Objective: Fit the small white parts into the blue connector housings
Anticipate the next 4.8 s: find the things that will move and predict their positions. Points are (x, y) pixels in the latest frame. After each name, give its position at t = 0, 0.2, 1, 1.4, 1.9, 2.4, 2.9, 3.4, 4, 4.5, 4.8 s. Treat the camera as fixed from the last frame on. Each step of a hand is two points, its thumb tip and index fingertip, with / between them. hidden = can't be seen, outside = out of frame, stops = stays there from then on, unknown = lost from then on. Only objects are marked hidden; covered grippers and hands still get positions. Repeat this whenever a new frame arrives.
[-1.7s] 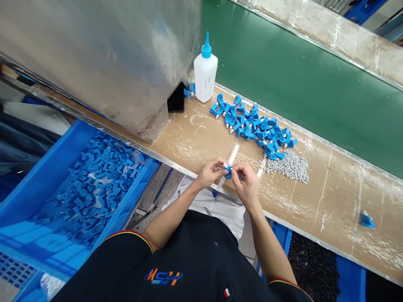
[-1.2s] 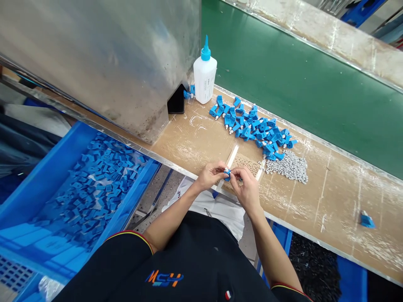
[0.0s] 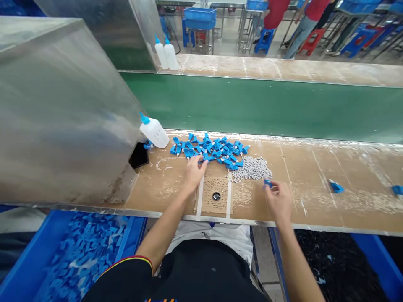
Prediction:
blue connector housing: (268, 183) (312, 184) (316, 186) stops
blue connector housing: hidden hidden (189, 177) (189, 182) (198, 188) (196, 190) stops
left hand: (208, 164)/(207, 161) (207, 159)/(203, 156) (194, 176)/(193, 171) (191, 181)/(191, 178) (198, 189)/(198, 185) (198, 191)/(201, 183) (198, 190)/(201, 185) stops
right hand: (265, 184)/(266, 184) (308, 180)/(309, 183) (256, 181)/(255, 183) (259, 185)/(257, 186) (254, 184)/(254, 185) (253, 180)/(250, 183) (250, 181)/(246, 184) (249, 185)/(250, 188) (233, 193)/(233, 197) stops

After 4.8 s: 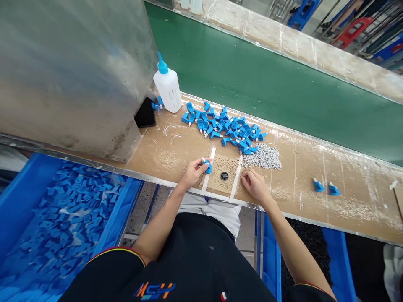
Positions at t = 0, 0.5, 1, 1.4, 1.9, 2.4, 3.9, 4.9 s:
blue connector housing: (207, 167) (207, 167) (206, 167) (206, 167) (207, 167) (211, 177) (230, 179) (325, 185)
left hand: (210, 164)/(213, 162) (210, 165)/(213, 162) (208, 164)/(213, 162) (209, 165)/(213, 162) (209, 165)/(213, 162) (213, 178)/(213, 173) (230, 181)/(230, 171) (227, 144)/(230, 139)
right hand: (242, 176)/(242, 180) (237, 176)/(237, 180) (226, 175)/(228, 179) (237, 172)/(236, 176) (232, 178)/(233, 182) (220, 178)/(219, 181) (227, 182)/(228, 181) (316, 181)/(313, 182)

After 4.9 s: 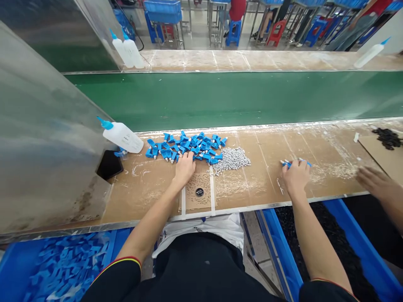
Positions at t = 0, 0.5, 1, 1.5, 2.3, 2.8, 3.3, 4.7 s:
blue connector housing: hidden (179, 181) (179, 188) (177, 189) (177, 190) (174, 191) (170, 192) (167, 204)
left hand: (192, 162)/(194, 156) (182, 181)/(181, 177) (179, 187)/(178, 186) (180, 187)/(180, 187) (180, 188)/(180, 187) (181, 188)/(180, 187) (180, 189)/(180, 188) (178, 202)/(184, 192)
right hand: (281, 163)/(281, 165) (243, 166)/(243, 168) (249, 170)/(246, 170) (244, 173)/(245, 176) (243, 175)/(243, 176) (230, 183)/(231, 186) (214, 188)/(216, 192) (183, 192)/(191, 197)

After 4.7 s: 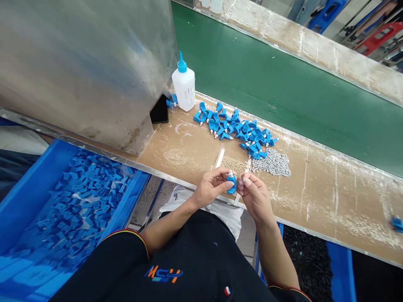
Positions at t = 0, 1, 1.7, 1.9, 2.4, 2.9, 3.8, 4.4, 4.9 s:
blue connector housing: (232, 184) (237, 187) (233, 188) (233, 190) (244, 184) (316, 201) (339, 211) stops
left hand: (234, 184)/(234, 175) (243, 189)/(245, 179) (240, 193)/(243, 184) (240, 195)/(242, 186) (259, 190)/(255, 182) (251, 152)/(257, 148) (219, 171)/(214, 167) (216, 175)/(214, 172) (216, 176)/(214, 173)
right hand: (244, 178)/(243, 184) (247, 185)/(245, 189) (244, 190)/(242, 197) (244, 195)/(242, 197) (252, 191)/(252, 190) (316, 202)/(323, 208) (258, 171)/(256, 174) stops

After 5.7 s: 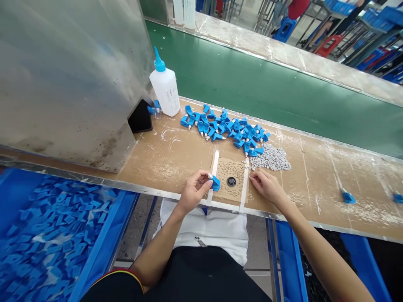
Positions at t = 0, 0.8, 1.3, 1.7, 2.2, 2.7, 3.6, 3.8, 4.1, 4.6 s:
blue connector housing: (215, 183) (215, 183) (215, 185) (215, 185) (213, 187) (218, 184) (341, 191) stops
blue connector housing: hidden hidden hidden hidden hidden hidden hidden (217, 148) (207, 179) (207, 179)
left hand: (213, 182)/(211, 179) (213, 182)/(212, 179) (215, 185)/(215, 182) (215, 184)/(215, 182) (216, 185)/(215, 185) (222, 186)/(222, 175) (217, 138)/(221, 139) (219, 151)/(220, 150) (211, 178)/(208, 175) (209, 179)/(207, 176)
right hand: (251, 177)/(251, 181) (231, 179)/(232, 185) (228, 183)/(227, 187) (219, 182)/(218, 186) (218, 184)/(216, 189) (220, 188)/(219, 187) (331, 179)/(329, 185) (278, 176)/(274, 175) (254, 168)/(253, 173) (255, 171)/(252, 175)

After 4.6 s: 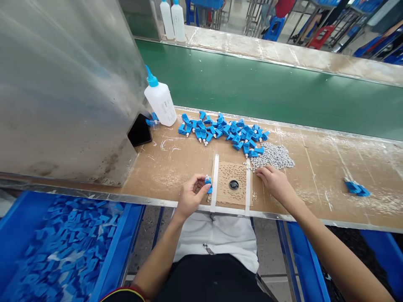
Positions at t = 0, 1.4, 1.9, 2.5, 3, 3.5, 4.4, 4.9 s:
right hand: (257, 172)/(255, 176) (263, 177)/(261, 179) (263, 181)/(265, 184) (253, 182)/(253, 186) (254, 182)/(254, 186) (235, 182)/(236, 186) (243, 178)/(243, 181) (240, 175)/(240, 179)

